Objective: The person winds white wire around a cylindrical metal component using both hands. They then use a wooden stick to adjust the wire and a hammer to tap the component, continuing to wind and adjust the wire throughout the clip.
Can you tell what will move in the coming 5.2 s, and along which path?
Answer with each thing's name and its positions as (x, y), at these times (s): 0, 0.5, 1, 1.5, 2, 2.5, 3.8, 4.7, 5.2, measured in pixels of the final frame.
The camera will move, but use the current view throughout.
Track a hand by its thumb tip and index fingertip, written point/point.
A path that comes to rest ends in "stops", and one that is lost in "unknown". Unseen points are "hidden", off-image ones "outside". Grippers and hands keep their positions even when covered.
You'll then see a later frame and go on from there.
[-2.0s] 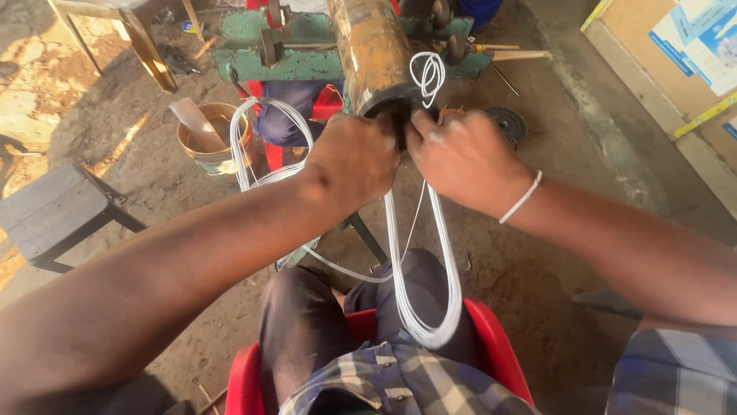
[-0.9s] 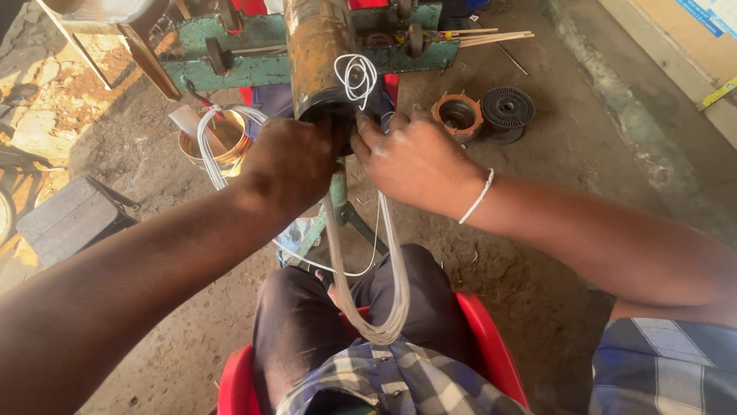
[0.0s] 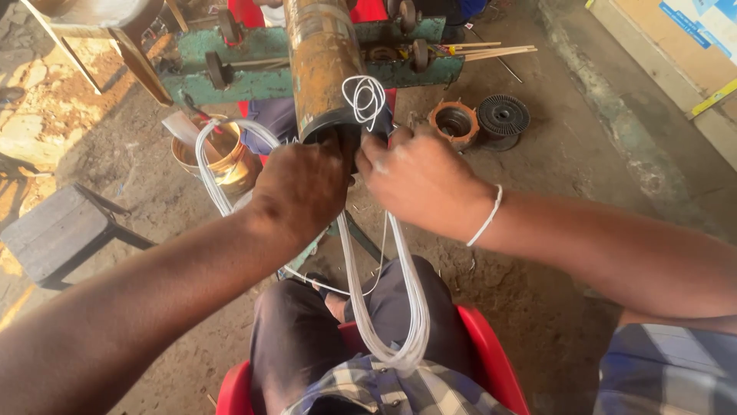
long white wire coil: (401, 357) (402, 358) (397, 346) (423, 346) (416, 358) (428, 361) (380, 353) (392, 346) (394, 349)
left hand: (329, 181)/(328, 152) (351, 208)/(319, 179) (335, 202)/(322, 165) (375, 236)/(327, 170) (363, 204)/(335, 168) (333, 204)/(334, 196) (326, 221)/(323, 156) (323, 226)/(328, 164) (326, 190)/(313, 179)
right hand: (388, 175)/(382, 152) (388, 183)/(382, 161) (379, 189)/(380, 159) (390, 181)/(395, 161) (393, 170)/(389, 147) (396, 162)/(400, 148) (377, 187)/(376, 165) (380, 185)/(379, 167) (378, 183)/(374, 158)

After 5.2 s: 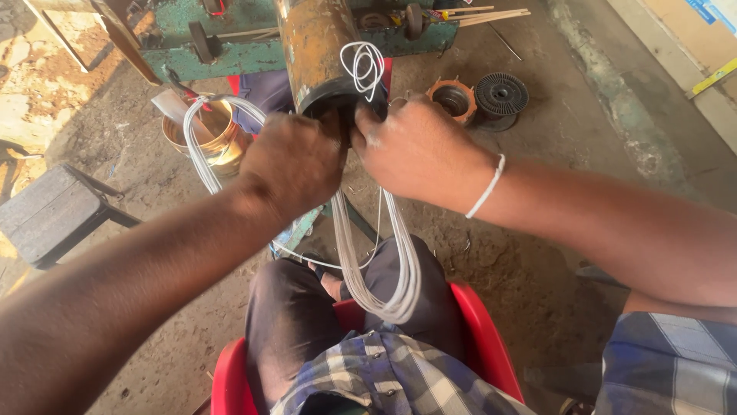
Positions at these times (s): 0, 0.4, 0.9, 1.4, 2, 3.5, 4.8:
long white wire coil: (394, 311) (400, 307) (404, 290) (375, 289) (387, 278) (376, 277) (380, 242)
left hand: (326, 161)/(313, 151) (325, 154)/(322, 143) (340, 152)/(331, 155) (309, 162)/(316, 136) (311, 155)/(304, 158) (314, 174)/(313, 138) (312, 179)/(314, 166)
right hand: (378, 153)/(373, 128) (380, 148)/(382, 132) (381, 131)/(394, 124) (373, 156)/(361, 132) (374, 143)/(369, 126) (378, 151)/(359, 116) (376, 147)/(363, 115)

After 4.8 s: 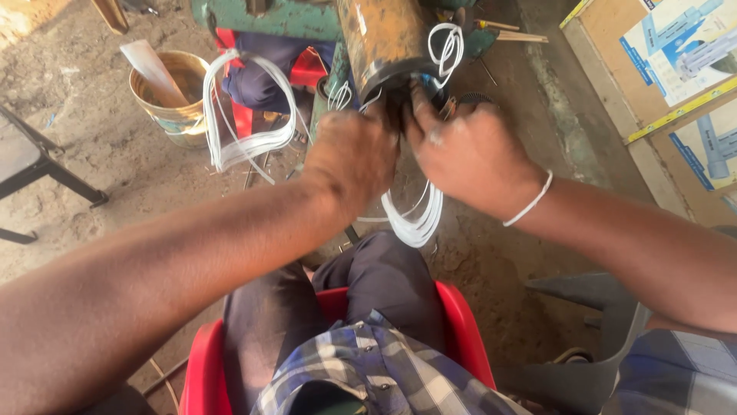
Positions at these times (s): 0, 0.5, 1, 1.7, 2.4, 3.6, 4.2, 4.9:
long white wire coil: (415, 233) (401, 218) (403, 219) (416, 210) (420, 195) (409, 185) (409, 194) (399, 169)
left hand: (349, 163)/(350, 150) (353, 146)/(347, 127) (348, 147)/(344, 139) (376, 156)/(364, 122) (356, 153)/(358, 146) (366, 148)/(368, 119) (364, 152)/(370, 114) (362, 140)/(367, 110)
right hand: (428, 139)/(420, 107) (421, 134)/(412, 111) (411, 129)/(421, 111) (441, 161)/(433, 121) (440, 129)/(436, 104) (432, 151)/(429, 122) (437, 142)/(433, 113) (425, 148)/(422, 114)

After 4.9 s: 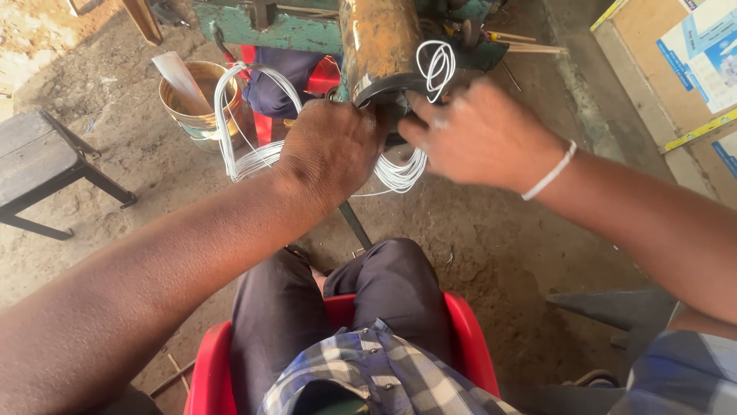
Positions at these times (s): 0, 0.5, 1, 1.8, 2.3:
long white wire coil: (400, 175) (397, 174) (404, 173) (405, 155) (387, 153)
left hand: (362, 146)/(369, 117) (364, 159)/(361, 137) (365, 165)/(370, 129) (354, 166)/(369, 124) (356, 157)/(371, 103)
right hand: (427, 154)/(424, 120) (431, 153)/(426, 134) (438, 153)/(437, 133) (442, 133)/(437, 114) (392, 172)/(407, 130)

